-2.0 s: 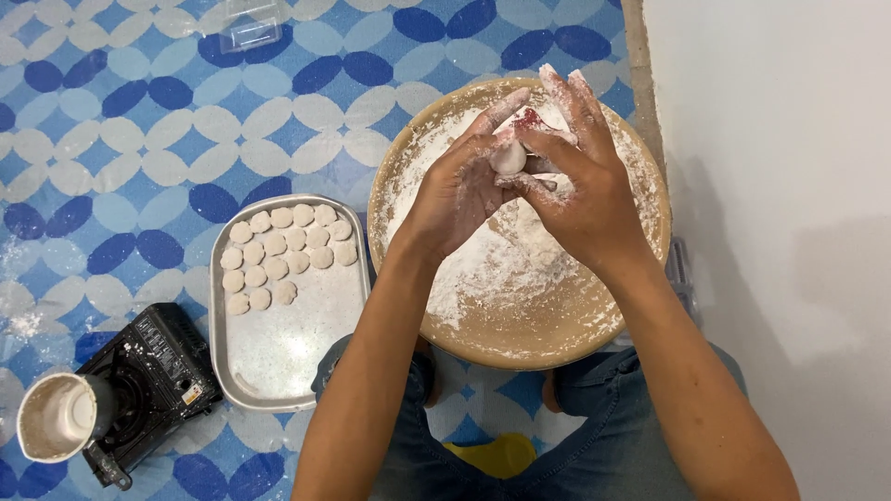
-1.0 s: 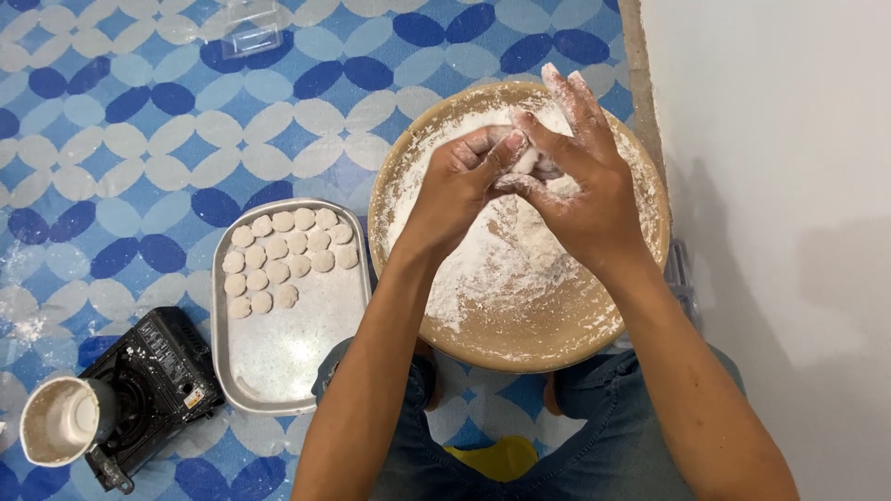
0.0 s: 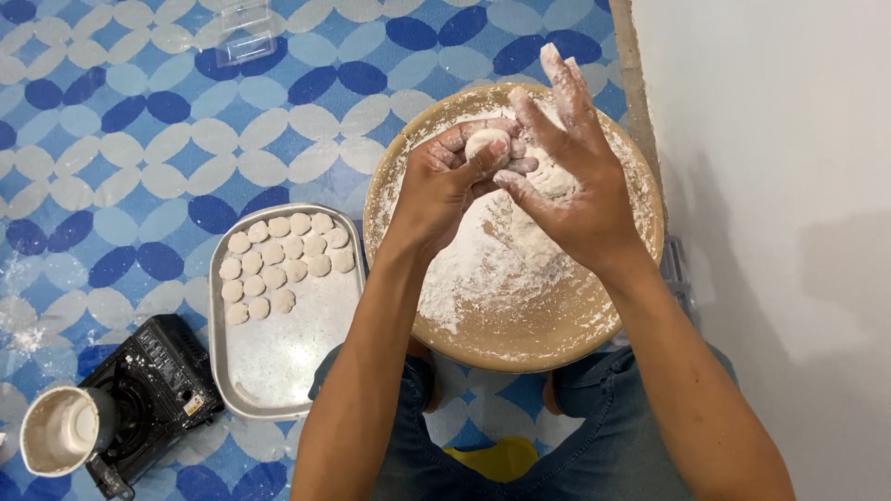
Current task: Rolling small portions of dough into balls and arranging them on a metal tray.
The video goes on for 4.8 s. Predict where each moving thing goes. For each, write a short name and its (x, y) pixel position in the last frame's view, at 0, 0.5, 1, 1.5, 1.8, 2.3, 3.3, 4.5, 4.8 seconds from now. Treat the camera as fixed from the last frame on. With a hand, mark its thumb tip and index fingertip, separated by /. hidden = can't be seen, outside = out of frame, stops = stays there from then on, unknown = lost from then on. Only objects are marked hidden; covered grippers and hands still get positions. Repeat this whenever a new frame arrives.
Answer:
small white dough piece: (486, 145) (478, 146) (459, 142) (468, 144) (462, 148) (467, 153) (482, 143) (458, 145) (438, 136)
left hand: (503, 152)/(510, 131) (468, 125)/(491, 93) (432, 103)/(463, 74) (474, 128)/(487, 100) (421, 96)/(484, 83) (437, 106)/(484, 97) (363, 111)/(471, 83) (439, 119)/(455, 109) (421, 104)/(442, 96)
right hand: (506, 185)/(516, 107) (518, 172)/(521, 108) (512, 173)/(510, 133) (527, 185)/(523, 162) (519, 204)/(513, 163) (521, 193)/(515, 178) (484, 201)/(478, 183) (497, 177)/(510, 173) (484, 183)/(517, 195)

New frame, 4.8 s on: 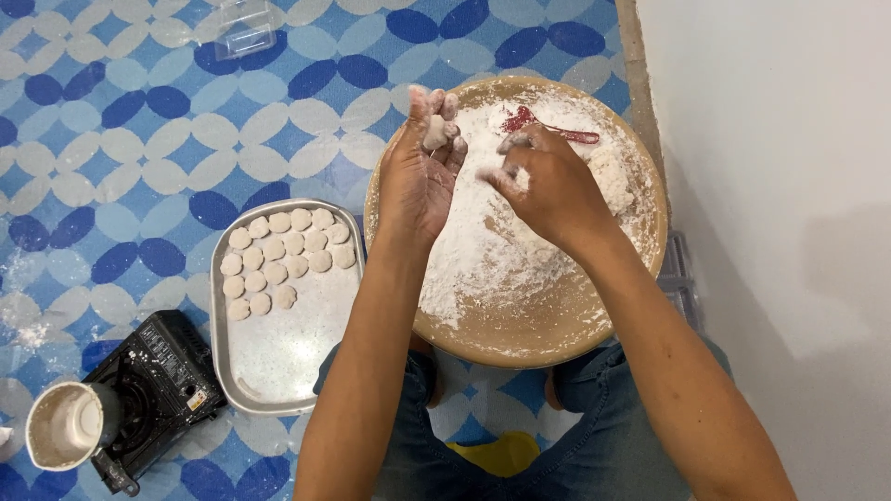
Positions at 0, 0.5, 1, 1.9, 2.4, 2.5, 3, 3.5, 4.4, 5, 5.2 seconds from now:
small white dough piece: (434, 134) (436, 135) (471, 135) (456, 129) (452, 156) (451, 160) (465, 156) (455, 171) (478, 167) hidden hidden
left hand: (416, 102)/(438, 93) (426, 120)/(439, 96) (385, 103)/(461, 82) (422, 130)/(448, 73) (407, 115)/(451, 112) (436, 122)/(452, 127) (454, 112)/(468, 86) (431, 105)/(461, 102) (480, 148)/(480, 90) (442, 227)/(444, 107) (415, 164)/(451, 124)
right hand: (481, 181)/(515, 192) (475, 189)/(470, 182) (475, 203)/(465, 173) (483, 167)/(474, 150) (558, 125)/(482, 140) (556, 127)/(498, 139) (554, 115)/(548, 138) (549, 114)/(541, 139) (546, 112)/(539, 91) (466, 195)/(473, 91) (456, 182)/(468, 87)

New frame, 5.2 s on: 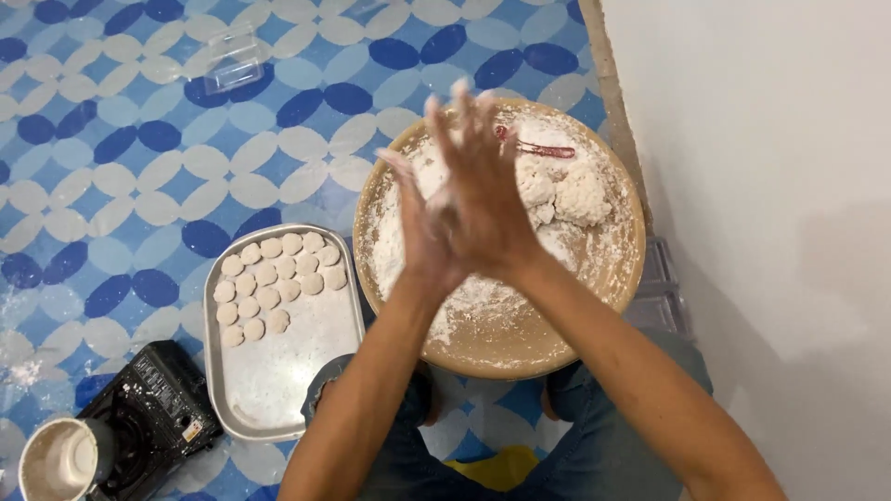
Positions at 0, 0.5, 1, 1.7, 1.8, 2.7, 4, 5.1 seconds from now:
small white dough piece: hidden hidden hidden (476, 199) (489, 183) (451, 155) (465, 146) (491, 152)
left hand: (396, 180)/(432, 141) (376, 166)/(452, 142) (481, 206)/(428, 189) (429, 160)/(489, 142) (465, 186)/(472, 125) (446, 161)/(451, 127) (451, 163)/(434, 120) (491, 193)/(478, 149)
right hand: (433, 196)/(440, 107) (414, 165)/(439, 97) (405, 320)/(380, 203) (479, 147)/(493, 73) (507, 120)/(526, 55) (451, 203)/(449, 127) (477, 169)/(491, 107) (495, 136)/(500, 119)

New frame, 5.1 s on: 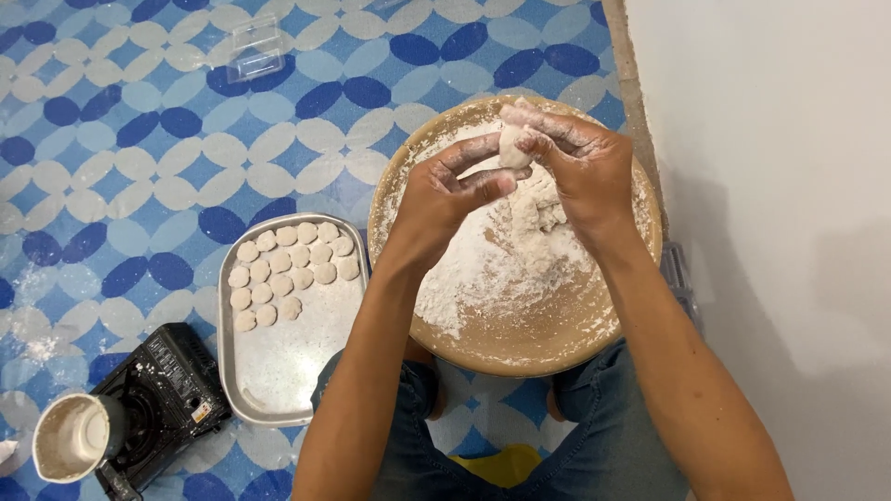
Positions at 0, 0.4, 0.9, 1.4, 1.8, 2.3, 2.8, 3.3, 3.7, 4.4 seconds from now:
left hand: (512, 188)/(500, 144) (488, 155)/(487, 119) (504, 174)/(496, 134) (502, 157)/(493, 141) (497, 169)/(488, 115) (489, 158)/(495, 145) (509, 165)/(456, 93) (497, 155)/(490, 127) (506, 157)/(479, 118) (501, 154)/(478, 118)
right hand: (520, 130)/(525, 113) (503, 155)/(522, 93) (524, 131)/(532, 107) (509, 148)/(513, 104) (526, 130)/(529, 103) (520, 148)/(509, 105) (534, 133)/(531, 145) (576, 99)/(524, 99) (526, 136)/(524, 121) (520, 143)/(512, 117)

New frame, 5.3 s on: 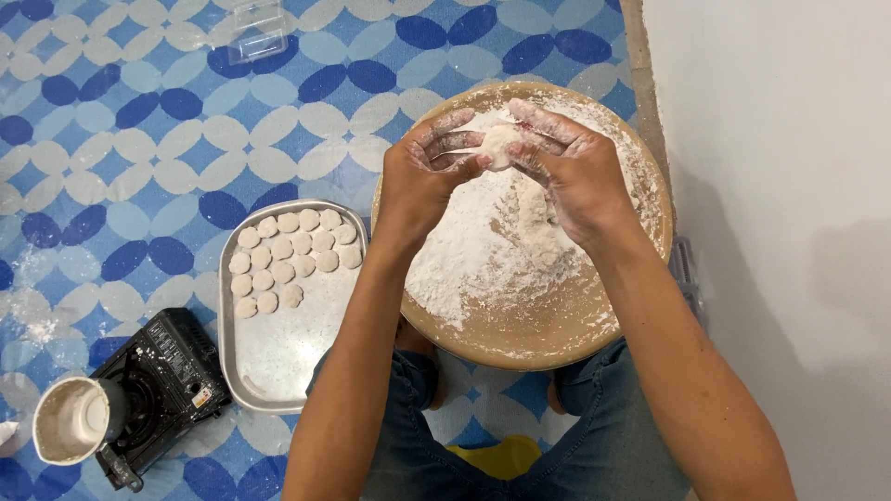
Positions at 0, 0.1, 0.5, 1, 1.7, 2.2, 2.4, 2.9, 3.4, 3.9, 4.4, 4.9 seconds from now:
small white dough piece: (501, 146) (499, 147) (482, 126) (486, 143) (497, 132) (493, 150) (499, 146) (491, 132) (490, 155) (497, 143) (496, 156) (498, 150)
left hand: (487, 163)/(464, 116) (482, 165)/(463, 120) (440, 123)/(462, 110) (448, 117)/(452, 123) (477, 148)/(464, 123) (486, 127)/(480, 105) (488, 148)/(493, 139) (457, 122)/(462, 134) (471, 163)/(460, 139) (466, 144)/(471, 122) (482, 152)/(483, 123) (498, 181)/(497, 152)
right hand: (510, 149)/(522, 110) (523, 138)/(532, 112) (528, 121)/(513, 112) (503, 137)/(515, 102) (531, 113)/(532, 95) (546, 119)/(515, 98) (540, 124)/(523, 78) (513, 136)/(524, 118) (505, 140)/(517, 116) (535, 121)/(503, 112) (469, 144)/(497, 129) (504, 187)/(512, 116)

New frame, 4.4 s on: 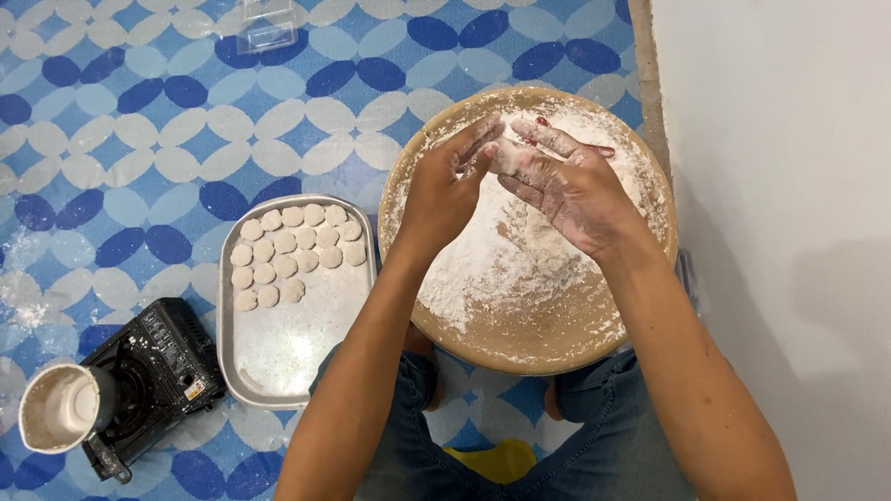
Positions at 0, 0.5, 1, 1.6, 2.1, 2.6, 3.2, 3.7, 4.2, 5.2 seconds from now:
small white dough piece: (507, 157) (509, 152) (511, 146) (511, 138) (502, 164) (500, 149) (457, 193) hidden hidden (469, 224)
left hand: (493, 152)/(495, 124) (508, 182)/(508, 153) (483, 139)/(484, 115) (443, 120)/(467, 115) (491, 163)/(477, 136) (467, 136)/(472, 114) (440, 181)/(432, 178) (435, 208)/(428, 196) (444, 238)/(464, 210) (456, 237)/(457, 206)
right hand: (483, 144)/(507, 131) (514, 189)/(523, 118) (526, 148)/(539, 121) (536, 133)/(535, 114) (524, 166)/(518, 131) (509, 160)/(514, 137) (475, 200)/(480, 186) (493, 244)/(465, 221) (486, 240)/(470, 236) (479, 222)/(481, 214)

